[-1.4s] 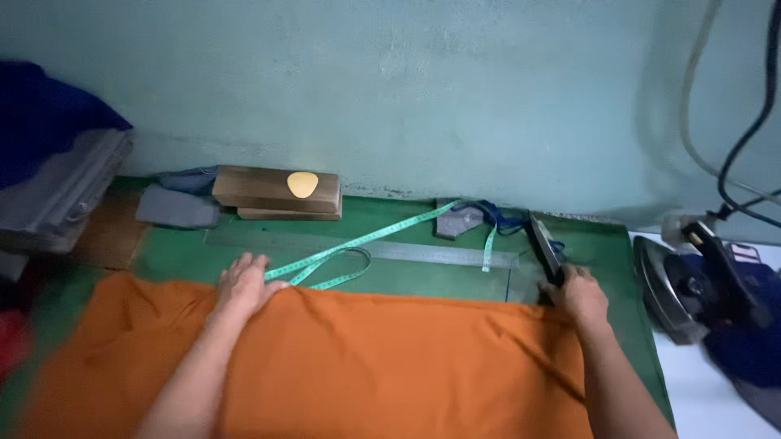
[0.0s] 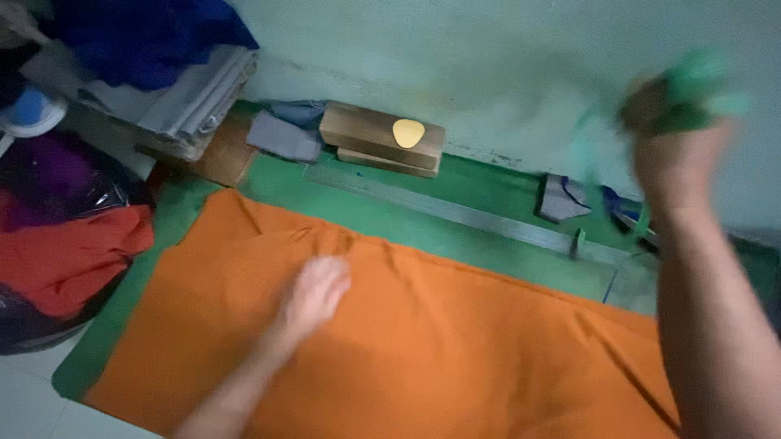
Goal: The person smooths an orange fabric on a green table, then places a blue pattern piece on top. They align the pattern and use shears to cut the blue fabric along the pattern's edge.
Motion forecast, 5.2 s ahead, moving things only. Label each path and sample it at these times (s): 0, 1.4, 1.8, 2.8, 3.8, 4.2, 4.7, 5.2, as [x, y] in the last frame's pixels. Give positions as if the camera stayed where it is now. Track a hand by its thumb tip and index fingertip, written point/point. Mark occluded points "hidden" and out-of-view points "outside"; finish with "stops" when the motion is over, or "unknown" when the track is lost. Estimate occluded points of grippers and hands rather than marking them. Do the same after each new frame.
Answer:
orange fabric: [390, 360] [386, 344] [379, 340] [392, 337] [408, 357] [408, 350] [378, 339] [394, 344]
green measuring tape: [683, 104] [558, 208] stops
left hand: [349, 285]/[348, 271] [219, 250]/[218, 216] [279, 230]/[271, 221] [366, 266]/[357, 226] [334, 248]/[333, 227] [284, 217]/[285, 213] [438, 307]/[440, 286] [479, 352]/[487, 313]
right hand: [643, 100]/[637, 125] [592, 362]/[619, 347] [660, 358]/[664, 347] [659, 318]/[685, 302] [550, 332]/[574, 303] [573, 329]/[608, 306] [643, 331]/[650, 326] [587, 329]/[601, 339]

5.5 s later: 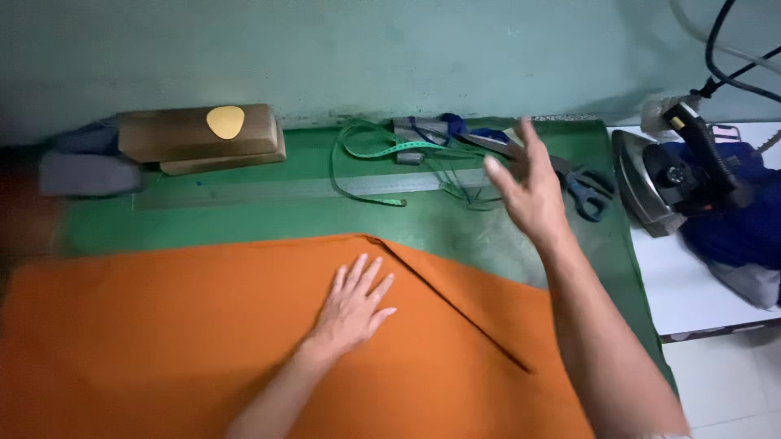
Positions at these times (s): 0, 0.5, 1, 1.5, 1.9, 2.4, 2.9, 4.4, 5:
orange fabric: [299, 354] [295, 343] [293, 340] [304, 342] [308, 342] [310, 351] [288, 379] [369, 357] [374, 351]
left hand: [393, 315]/[392, 280] [421, 286]/[417, 252] [370, 262]/[369, 239] [356, 252]/[353, 240] [355, 257]/[347, 245] [343, 246]/[336, 234] [429, 413]/[431, 365] [538, 231]/[524, 227] [555, 231]/[574, 205]
right hand: [490, 166]/[528, 124] [587, 256]/[592, 247] [539, 233]/[538, 228] [525, 239]/[531, 229] [529, 235]/[534, 232] [540, 231]/[548, 212] [542, 367]/[582, 344] [576, 434]/outside [603, 414]/[622, 415]

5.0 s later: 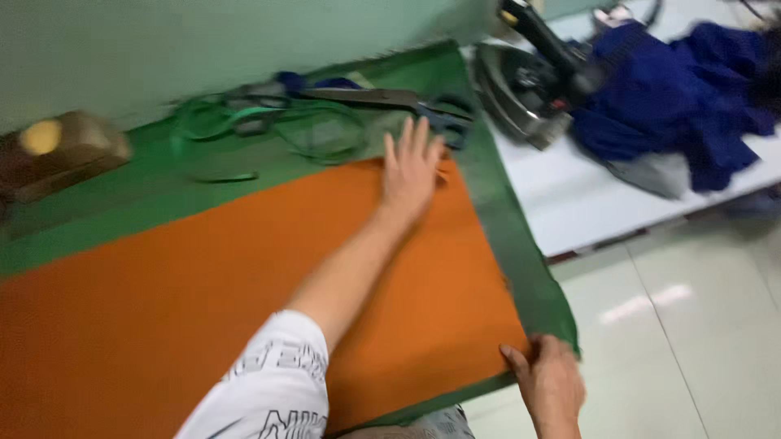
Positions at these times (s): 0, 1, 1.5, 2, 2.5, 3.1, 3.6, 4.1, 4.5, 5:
orange fabric: [232, 335] [165, 358] [162, 357] [138, 356] [141, 356] [123, 374] [181, 352] [179, 348] [183, 354] [177, 358]
left hand: [429, 174]/[441, 142] outside outside outside outside outside [4, 306]/[3, 301] [18, 334]/[9, 313] outside outside
right hand: [508, 350]/[534, 347] outside/[124, 393] outside outside [14, 414]/outside outside [43, 337]/[63, 291] [47, 335]/[66, 287] [41, 333]/[70, 282] [146, 381]/[157, 331]

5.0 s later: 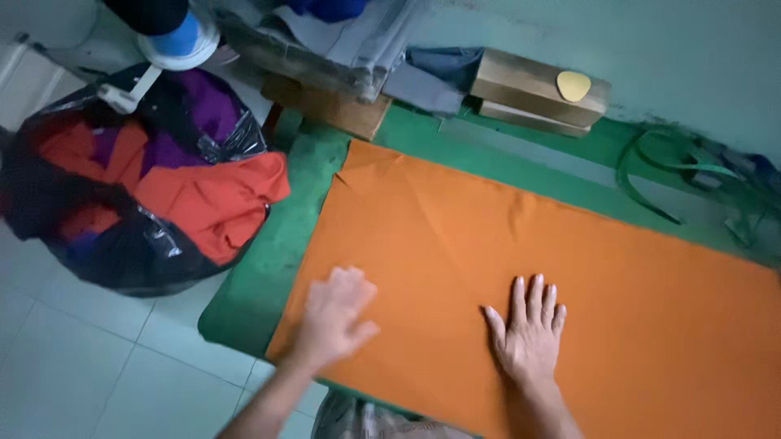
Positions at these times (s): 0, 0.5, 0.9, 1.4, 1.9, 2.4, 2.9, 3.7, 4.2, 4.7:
orange fabric: [537, 323] [559, 328] [551, 330] [543, 335] [540, 319] [550, 321] [561, 321] [568, 330] [577, 338] [577, 338]
left hand: [375, 333]/[373, 294] [316, 351]/[287, 345] [294, 343]/[271, 339] [387, 350]/[366, 306] [408, 187]/[400, 164] [396, 163]/[390, 159] [442, 308]/[440, 267] [292, 339]/[267, 350] outside [488, 422]/[485, 396]
right hand: [488, 318]/[521, 286] [447, 358]/[471, 319] [422, 392]/[444, 347] [432, 380]/[460, 337] [569, 241]/[585, 206] [589, 241]/[600, 237] [502, 286]/[529, 251] [474, 410]/[490, 361] outside outside

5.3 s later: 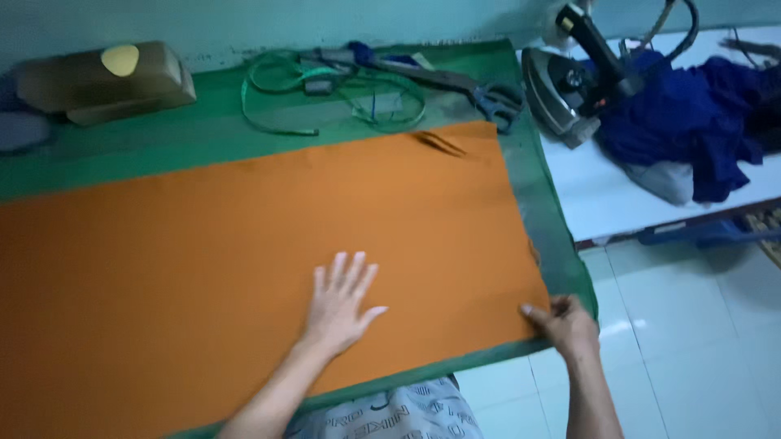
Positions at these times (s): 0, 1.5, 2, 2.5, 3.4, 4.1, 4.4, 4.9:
orange fabric: [262, 287] [315, 224] [315, 224] [302, 241] [283, 267] [259, 262] [259, 285] [268, 269]
large tailor's shears: [464, 85] [467, 101] [465, 79] [471, 69] stops
left hand: [382, 314]/[371, 272] [468, 119]/[483, 91] [474, 90]/[480, 79] [498, 188]/[487, 155] [282, 430]/[277, 394] [22, 434]/outside outside [124, 286]/[78, 264]

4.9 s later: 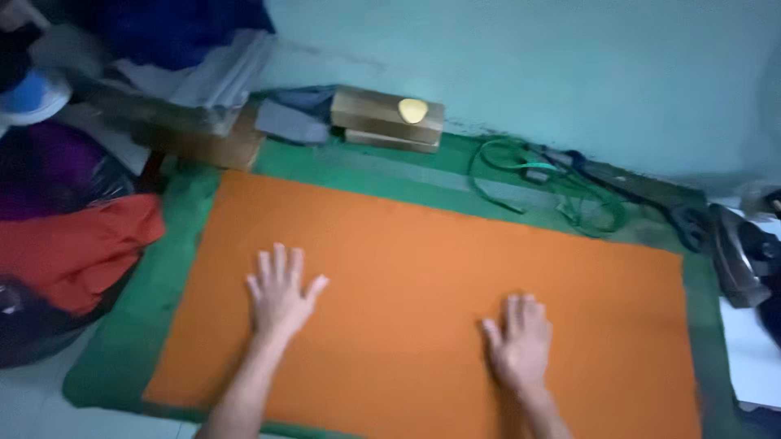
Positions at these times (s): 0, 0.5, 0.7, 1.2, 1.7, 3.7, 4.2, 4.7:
orange fabric: [427, 323] [427, 323] [427, 323] [451, 320] [444, 319] [365, 283] stops
crumpled blue fabric piece: [177, 29] [177, 29] [177, 29] [177, 29] [177, 29] [177, 29] [203, 15] hidden
left hand: [332, 287]/[306, 255] [445, 264]/[441, 231] [426, 240]/[427, 219] [394, 229]/[397, 221] [286, 200]/[287, 191] [208, 234]/[192, 229] outside unknown
right hand: [482, 330]/[509, 303] [553, 263]/[583, 248] [622, 263]/[656, 266] [571, 265]/[610, 259] [563, 253]/[602, 255] unknown

